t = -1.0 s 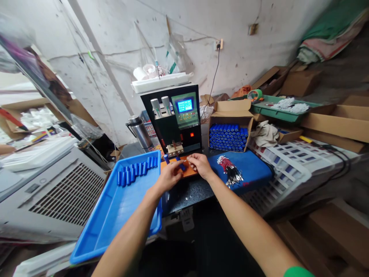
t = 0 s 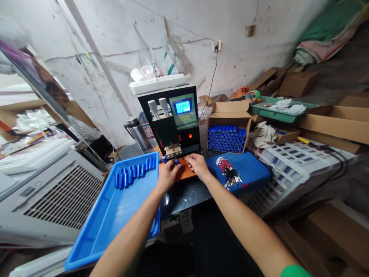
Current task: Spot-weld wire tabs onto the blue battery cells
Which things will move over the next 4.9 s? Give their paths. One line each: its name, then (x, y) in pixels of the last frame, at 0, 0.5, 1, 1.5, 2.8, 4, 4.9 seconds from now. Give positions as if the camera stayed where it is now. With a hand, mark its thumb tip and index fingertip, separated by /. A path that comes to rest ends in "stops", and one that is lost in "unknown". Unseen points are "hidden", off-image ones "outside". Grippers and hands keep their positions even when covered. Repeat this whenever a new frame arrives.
blue battery cell: (176, 162) (177, 162) (177, 163) (177, 163) (181, 163) (243, 125) hidden
right hand: (184, 157)/(187, 161) (179, 157)/(181, 162) (178, 157)/(179, 161) (177, 157)/(179, 161) (181, 164)/(184, 162) (248, 125)/(243, 127) (243, 125)/(239, 130)

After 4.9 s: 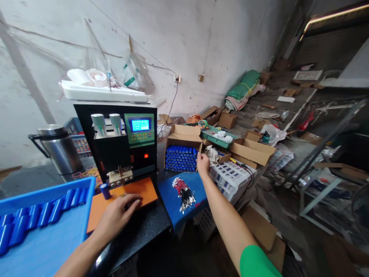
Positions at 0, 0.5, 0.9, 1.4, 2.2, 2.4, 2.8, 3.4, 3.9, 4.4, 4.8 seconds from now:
blue battery cell: (105, 191) (105, 191) (105, 191) (105, 191) (105, 191) (105, 191) (105, 191) (105, 191) (105, 199) (125, 197) (125, 197)
thin wire lead with metal tabs: hidden hidden hidden hidden (181, 175) (182, 172) (150, 188) (134, 201) (144, 200) (139, 199) hidden
left hand: (141, 200)/(141, 198) (141, 200)/(142, 199) (142, 201)/(142, 200) (141, 203)/(143, 201) (141, 204)/(144, 203) (142, 204)/(144, 201) (143, 206)/(144, 203) (134, 204)/(134, 210) (110, 199)/(100, 193) (132, 200)/(133, 201) (132, 200)/(135, 197)
right hand: (198, 152)/(196, 156) (195, 153)/(192, 148) (195, 154)/(192, 148) (183, 173)/(181, 176) (182, 168)/(181, 171) (182, 162)/(183, 164) (150, 180)/(151, 183) (136, 199)/(138, 200) (142, 193)/(145, 196) (138, 192)/(141, 195) (133, 188)/(133, 191)

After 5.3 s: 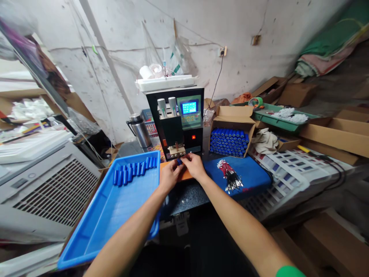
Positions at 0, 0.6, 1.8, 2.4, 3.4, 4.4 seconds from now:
left hand: (183, 165)/(185, 162) (183, 164)/(184, 161) (179, 167)/(181, 162) (181, 172)/(181, 175) (185, 171)/(185, 162) (184, 165)/(182, 166)
right hand: (181, 157)/(181, 160) (181, 156)/(181, 160) (186, 161)/(189, 167) (186, 163)/(188, 167) (191, 158)/(192, 164) (189, 158)/(190, 163)

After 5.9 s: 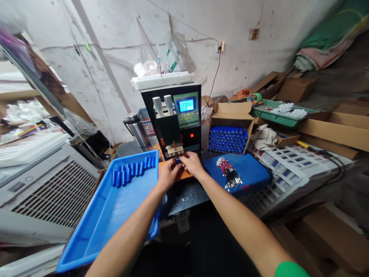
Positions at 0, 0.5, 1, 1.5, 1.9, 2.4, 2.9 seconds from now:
blue battery cell: (178, 162) (178, 162) (179, 162) (187, 163) (246, 126) hidden hidden
left hand: (182, 164)/(183, 160) (181, 164)/(182, 161) (183, 166)/(182, 165) (187, 167)/(187, 162) (189, 167)/(188, 168) stops
right hand: (180, 156)/(180, 160) (179, 156)/(180, 160) (182, 160)/(182, 164) (190, 160)/(190, 165) (245, 129)/(245, 125) (240, 131)/(242, 126) (240, 148)/(242, 139)

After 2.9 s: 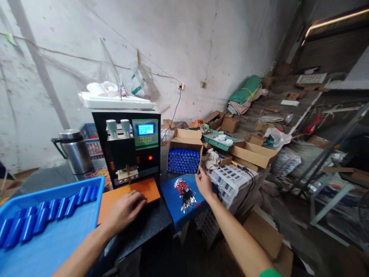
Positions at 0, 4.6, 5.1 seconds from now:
right hand: (197, 173)/(198, 165) (206, 193)/(205, 188) (198, 184)/(197, 185)

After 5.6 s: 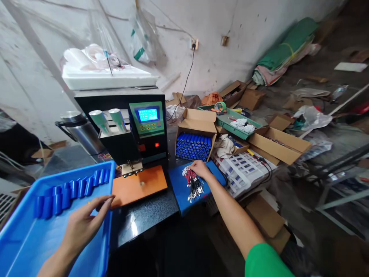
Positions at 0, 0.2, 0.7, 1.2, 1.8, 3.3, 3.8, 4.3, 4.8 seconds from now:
thin wire lead with metal tabs: (188, 170) (188, 170) (202, 163) (156, 188) (152, 200) (146, 200) (144, 201) (146, 198) (146, 195)
handful of blue battery cells: (45, 206) (45, 206) (45, 206) (45, 206) (45, 206) (45, 206) (43, 219) (40, 221) hidden
left hand: (113, 203)/(114, 199) (117, 204)/(118, 199) (123, 206)/(125, 196) (153, 206)/(154, 200) (145, 204)/(146, 202) (63, 218)/(50, 222) (64, 220)/(35, 222) (52, 226)/(42, 223) unknown
right hand: (189, 167)/(192, 170) (188, 166)/(193, 171) (203, 155)/(204, 161) (158, 175)/(160, 181) (157, 180)/(160, 186) (144, 200)/(149, 200) (144, 202)/(149, 202) (145, 200)/(149, 201) (147, 195)/(148, 199)

